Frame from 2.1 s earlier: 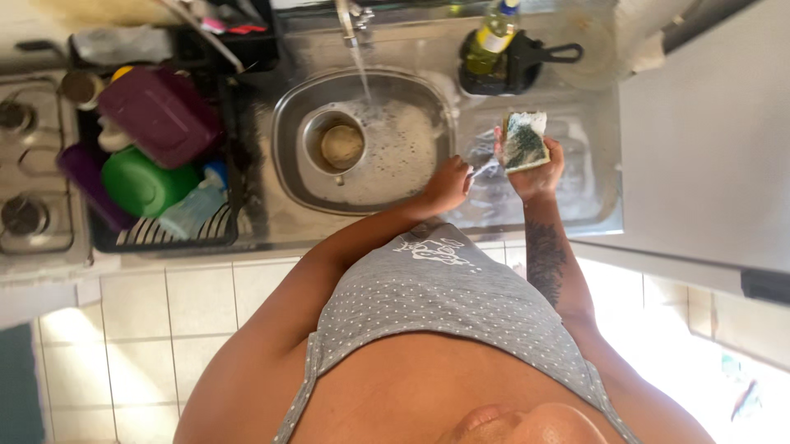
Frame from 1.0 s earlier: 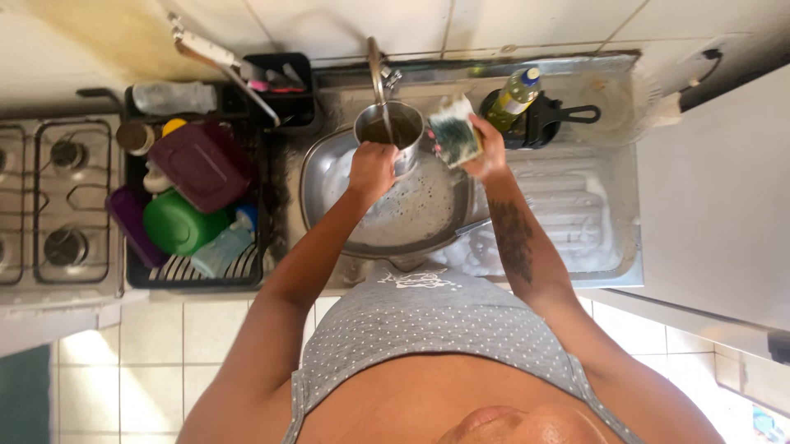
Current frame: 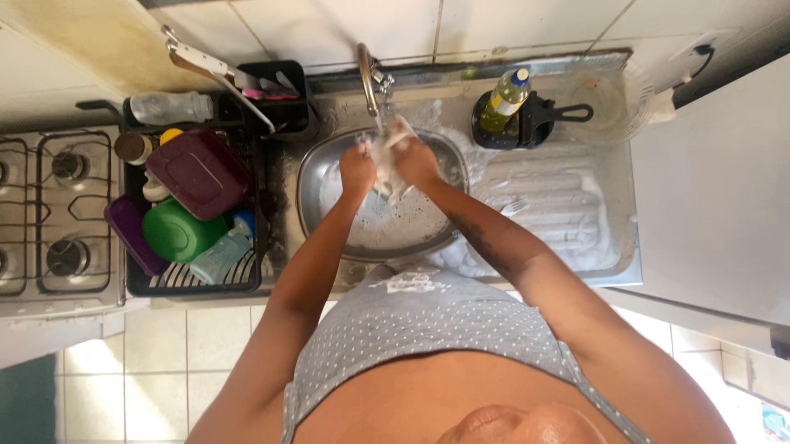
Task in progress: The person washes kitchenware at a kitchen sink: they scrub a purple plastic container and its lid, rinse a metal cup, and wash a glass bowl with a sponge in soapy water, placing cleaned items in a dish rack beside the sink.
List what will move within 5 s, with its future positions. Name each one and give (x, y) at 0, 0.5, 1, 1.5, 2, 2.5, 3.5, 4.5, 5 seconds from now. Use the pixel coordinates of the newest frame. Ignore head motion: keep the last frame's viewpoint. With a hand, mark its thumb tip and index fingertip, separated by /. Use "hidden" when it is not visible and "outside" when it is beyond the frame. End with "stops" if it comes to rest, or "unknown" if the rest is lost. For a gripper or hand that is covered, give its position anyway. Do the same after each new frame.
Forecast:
yellow and green sponge: (395, 142) (398, 151) (423, 193) (462, 179) (406, 154) (436, 164) (395, 173) (384, 174) (398, 181)
large metal cup with handle: (390, 166) (395, 171) (414, 156) (426, 165) (417, 191) (407, 182) (402, 152) (392, 159) (389, 183)
left hand: (368, 148)/(368, 156) (374, 156)/(377, 159) (384, 175)/(387, 172) (393, 181)/(396, 176) (383, 169)/(388, 167) (373, 177)/(382, 177) (359, 130)/(375, 129) (357, 117)/(382, 134) (382, 129)/(385, 155)
right hand: (388, 157)/(397, 152) (392, 165)/(390, 147) (455, 166)/(427, 160) (473, 156)/(447, 151) (406, 171)/(409, 167) (427, 183)/(436, 174) (396, 182)/(396, 171) (375, 175)/(374, 178) (403, 188)/(403, 186)

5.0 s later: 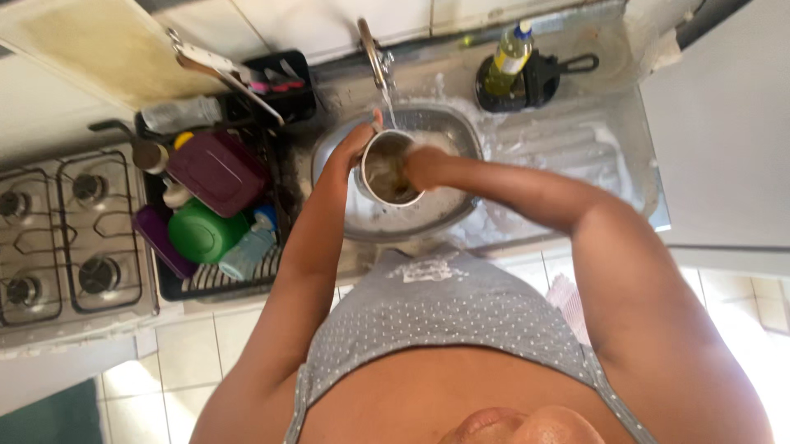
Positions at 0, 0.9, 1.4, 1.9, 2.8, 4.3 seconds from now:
yellow and green sponge: (402, 165) (398, 153) (405, 172) (404, 161) (399, 157) (434, 174)
large metal cup with handle: (394, 168) (414, 150) (416, 156) (418, 157) (412, 155) (408, 159)
left hand: (381, 113)/(388, 139) (357, 125)/(386, 134) (367, 115)/(396, 123) (377, 108)/(402, 125) (365, 118)/(389, 129) (390, 118)/(395, 113)
right hand: (407, 172)/(408, 169) (385, 159)/(381, 152) (393, 172)/(405, 168) (405, 178)/(405, 175) (396, 149)/(388, 148) (358, 114)/(359, 119)

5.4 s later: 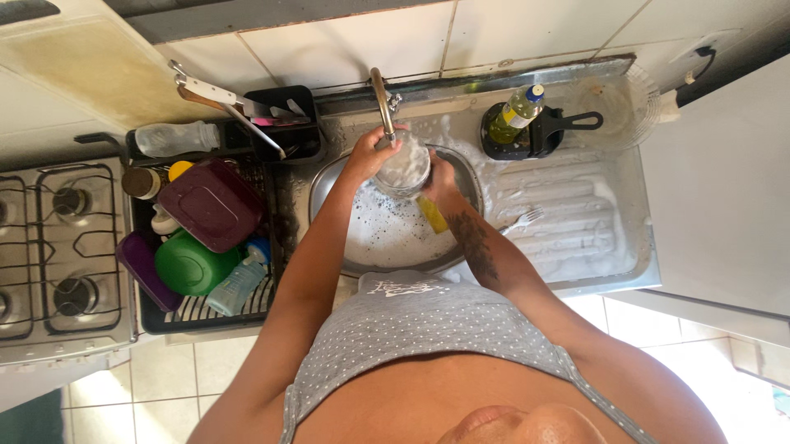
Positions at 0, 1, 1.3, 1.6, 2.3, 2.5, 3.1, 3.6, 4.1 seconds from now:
large metal cup with handle: (401, 165) (409, 167) (408, 178) (405, 173) (389, 172) (388, 167) (376, 170) (351, 189) (358, 176)
left hand: (403, 149)/(406, 137) (370, 155)/(386, 168) (400, 152)/(400, 167) (398, 145)/(399, 160) (356, 153)/(367, 146) (353, 152)/(364, 144) (348, 138)/(361, 141) (363, 160)/(359, 159) (325, 153)/(332, 162)
right hand: (432, 151)/(416, 150) (446, 139)/(441, 156) (440, 145)/(441, 160) (423, 160)/(425, 172) (370, 148)/(373, 149) (373, 145)/(380, 144) (398, 212)/(378, 183) (392, 140)/(390, 148) (362, 129)/(372, 142)

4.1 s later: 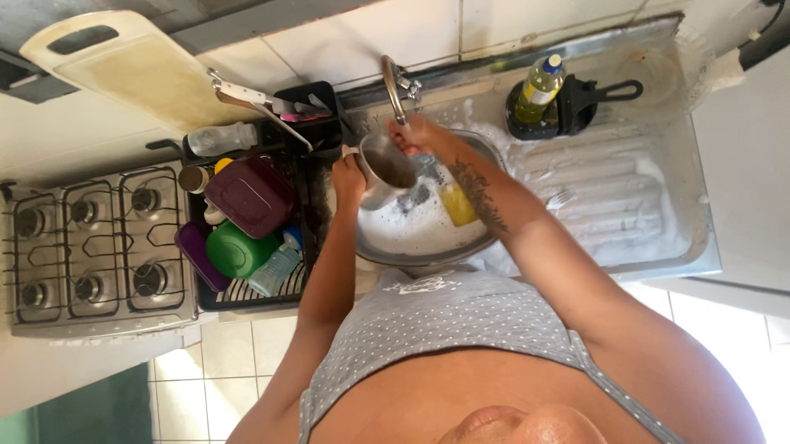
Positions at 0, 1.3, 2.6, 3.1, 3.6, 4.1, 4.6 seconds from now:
large metal cup with handle: (384, 170) (420, 152) (410, 158) (323, 178) (148, 154) (178, 150) (174, 149)
metal fork: (557, 200) (557, 200) (557, 200) (557, 200) (389, 267) (265, 182) (258, 163)
left hand: (351, 148)/(358, 157) (381, 125)/(401, 126) (374, 165)/(386, 175) (268, 196)/(279, 204) (101, 183)/(138, 188) (140, 178)/(170, 182) (140, 175)/(165, 197)
right hand: (387, 123)/(396, 135) (426, 176)/(441, 173) (432, 139)/(423, 142) (482, 204)/(482, 193) (487, 221)/(485, 211) (384, 148)/(388, 140) (381, 121)/(383, 143)

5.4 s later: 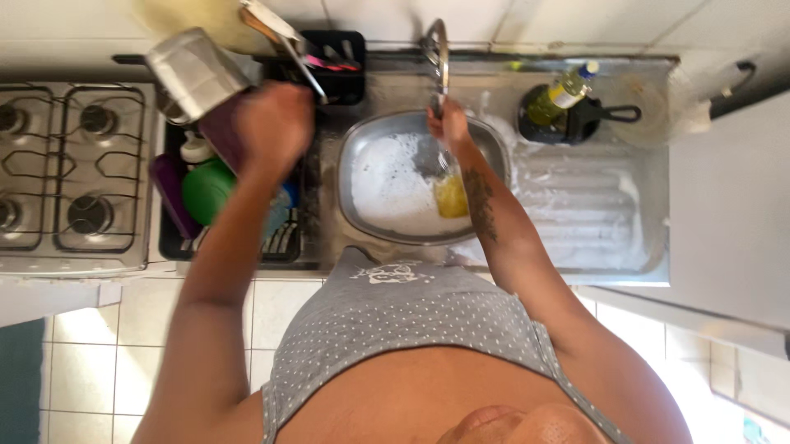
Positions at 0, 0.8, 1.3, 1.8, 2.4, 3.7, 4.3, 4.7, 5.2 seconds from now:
metal fork: (439, 121) (429, 124) (331, 74) (345, 86) (337, 100) (347, 99) stops
shallow clear glass bowl: (654, 109) (654, 109) (654, 109) (654, 109) (654, 109) (653, 112) (644, 195) (456, 177) (422, 162)
chrome tap handle: (431, 52) (431, 52) (431, 52) (447, 71) (450, 67) (466, 60) stops
left hand: (294, 99)/(290, 103) (410, 96)/(410, 95) (327, 62)/(319, 53) (342, 84)/(338, 79) (338, 103)/(320, 89) (410, 190)/(394, 175) (449, 192)/(449, 189) (427, 169)/(443, 161) (383, 153)/(401, 142)
right hand: (446, 95)/(434, 116) (425, 132)/(424, 132) (438, 122)/(440, 124) (461, 64)/(455, 60) (460, 55)/(452, 79) (693, 140)/(680, 142) (685, 233)/(681, 230) (507, 191)/(501, 188) (476, 55)/(451, 66)

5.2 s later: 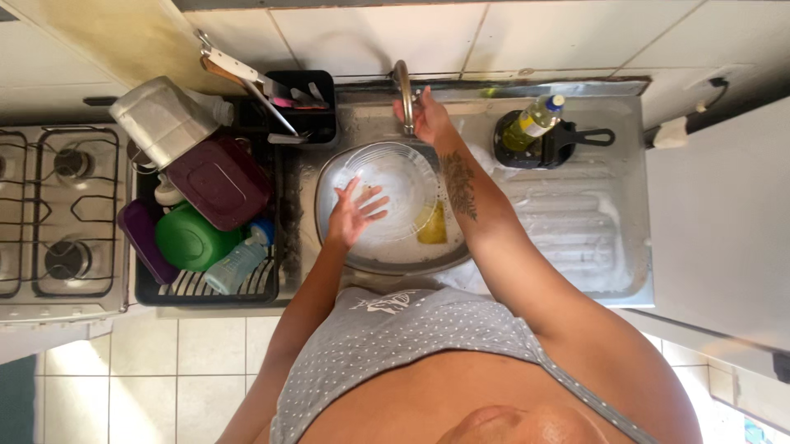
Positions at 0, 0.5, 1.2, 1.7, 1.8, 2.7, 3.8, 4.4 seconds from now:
yellow and green sponge: (431, 223) (431, 223) (436, 227) (435, 186) (404, 182) (405, 176) (399, 180) (418, 174)
shallow clear glass bowl: (388, 190) (414, 183) (401, 188) (414, 198) (416, 196) (414, 203) (423, 185) (420, 200)
left hand: (335, 189)/(357, 175) (363, 170)/(386, 164) (354, 172)/(371, 166) (366, 183)/(381, 176) (372, 182)/(387, 177) (386, 159)/(398, 167) (382, 158)/(398, 158) (396, 158)/(403, 163)
right hand: (427, 89)/(405, 99) (421, 100)/(416, 98) (416, 235)/(440, 210) (437, 194)/(436, 181) (408, 197)/(408, 180) (412, 206)/(404, 191) (390, 209)/(390, 182) (425, 207)/(407, 182)

